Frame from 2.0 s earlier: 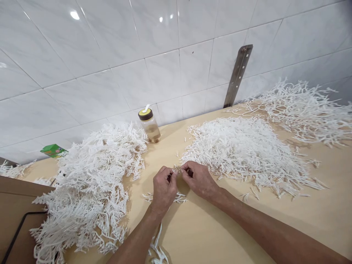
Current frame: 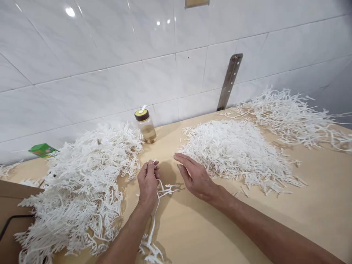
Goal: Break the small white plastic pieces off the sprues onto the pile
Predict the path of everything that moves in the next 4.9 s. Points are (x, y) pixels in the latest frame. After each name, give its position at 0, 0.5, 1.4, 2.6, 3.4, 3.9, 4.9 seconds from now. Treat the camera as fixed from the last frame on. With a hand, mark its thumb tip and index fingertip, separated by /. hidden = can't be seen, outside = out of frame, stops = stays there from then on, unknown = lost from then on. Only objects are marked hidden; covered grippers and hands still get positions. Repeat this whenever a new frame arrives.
stripped white plastic sprue: (158, 201) (155, 207) (169, 173) (168, 168) (166, 177) (269, 104) hidden
left hand: (154, 159)/(157, 163) (153, 159)/(157, 163) (166, 161)/(166, 169) (162, 166)/(163, 177) (142, 156)/(148, 160) (146, 156)/(149, 160) (140, 166)/(137, 159)
right hand: (181, 166)/(174, 158) (166, 196)/(169, 204) (177, 166)/(175, 171) (169, 174)/(172, 167) (175, 173)/(175, 175) (264, 104)/(245, 109) (171, 178)/(173, 178)

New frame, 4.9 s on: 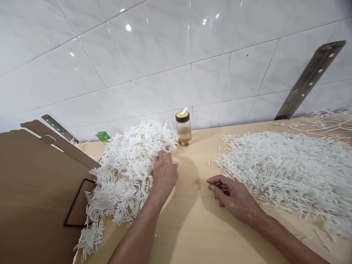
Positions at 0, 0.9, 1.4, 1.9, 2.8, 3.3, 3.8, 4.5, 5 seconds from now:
leafy white plastic sprue: hidden hidden (107, 144) (74, 127) (171, 194) (169, 189) (181, 210) (222, 215) (227, 203)
left hand: (174, 165)/(172, 157) (141, 157)/(130, 146) (113, 136)/(110, 141) (84, 115)/(92, 123) (209, 225)/(212, 202) (200, 221)/(213, 202) (142, 160)/(152, 151) (135, 154)/(143, 148) (184, 183)/(192, 173)
right hand: (209, 185)/(208, 185) (209, 189)/(208, 187) (209, 189)/(208, 187) (208, 189)/(207, 186) (199, 183)/(197, 183) (173, 175)/(173, 180) (187, 186)/(187, 195) (222, 186)/(226, 197) (231, 167)/(229, 176)

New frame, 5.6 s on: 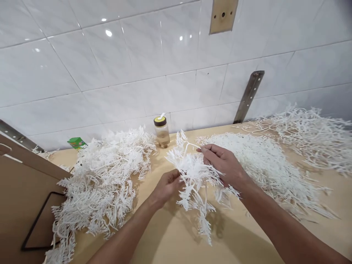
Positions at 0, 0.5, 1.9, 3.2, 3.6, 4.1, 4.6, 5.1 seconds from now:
leafy white plastic sprue: (198, 177) (176, 197) (167, 194) (165, 193) (166, 190) (161, 191) (160, 194) (163, 194)
left hand: (189, 183)/(191, 185) (168, 194)/(173, 195) (176, 172)/(181, 170) (169, 171)/(175, 173) (167, 171)/(173, 173) (170, 168)/(165, 157) (178, 170)/(175, 174) (174, 176)/(175, 170)
right hand: (201, 150)/(203, 161) (181, 176)/(178, 176) (195, 172)/(191, 166) (186, 162)/(191, 167) (188, 159)/(191, 165) (184, 162)/(185, 169) (179, 171)/(182, 173) (181, 174)/(184, 174)

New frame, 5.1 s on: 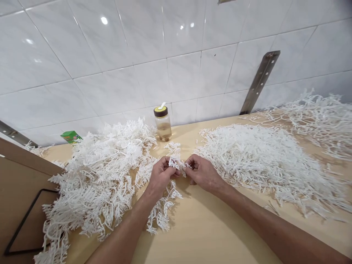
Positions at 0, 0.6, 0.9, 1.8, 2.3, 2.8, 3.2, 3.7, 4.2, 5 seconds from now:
left hand: (177, 170)/(178, 164) (171, 158)/(170, 165) (174, 161)/(172, 168) (182, 171)/(177, 177) (184, 169)/(180, 173) (183, 167)/(176, 175) (183, 170)/(175, 178) (180, 169)/(173, 176) (180, 166)/(174, 174) (183, 170)/(180, 173)
right hand: (184, 169)/(188, 168) (181, 175)/(185, 175) (181, 185)/(183, 186) (184, 168)/(187, 172) (183, 165)/(188, 172) (187, 165)/(186, 171) (187, 165)/(186, 170) (186, 166)/(184, 169) (197, 157)/(196, 160) (184, 166)/(183, 169)

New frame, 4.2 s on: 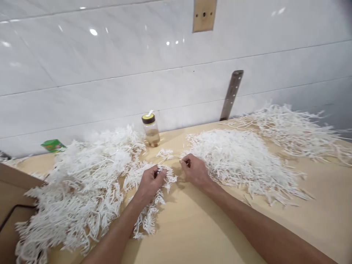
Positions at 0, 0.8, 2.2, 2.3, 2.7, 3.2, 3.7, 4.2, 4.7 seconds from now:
right hand: (182, 161)/(182, 164) (171, 169)/(170, 173) (172, 170)/(173, 175) (172, 170)/(174, 174) (187, 160)/(184, 161) (171, 170)/(170, 174) (173, 169)/(173, 173) (182, 161)/(182, 165) (171, 169)/(170, 171)

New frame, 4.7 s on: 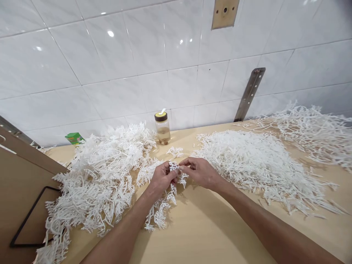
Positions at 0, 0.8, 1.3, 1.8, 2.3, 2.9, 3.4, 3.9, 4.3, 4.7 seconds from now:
left hand: (182, 170)/(176, 172) (180, 167)/(176, 169) (180, 167)/(176, 173) (180, 168)/(178, 175) (180, 170)/(177, 178) (181, 170)/(176, 179) (176, 172)/(171, 178) (178, 167)/(171, 176) (179, 167)/(174, 175) (178, 172)/(172, 179)
right hand: (183, 166)/(181, 168) (183, 166)/(186, 172) (181, 167)/(184, 174) (183, 168)/(182, 172) (183, 171)/(180, 174) (184, 171)/(183, 176) (182, 175)/(182, 178) (192, 170)/(191, 170) (184, 168)/(182, 172) (185, 176)/(184, 181)

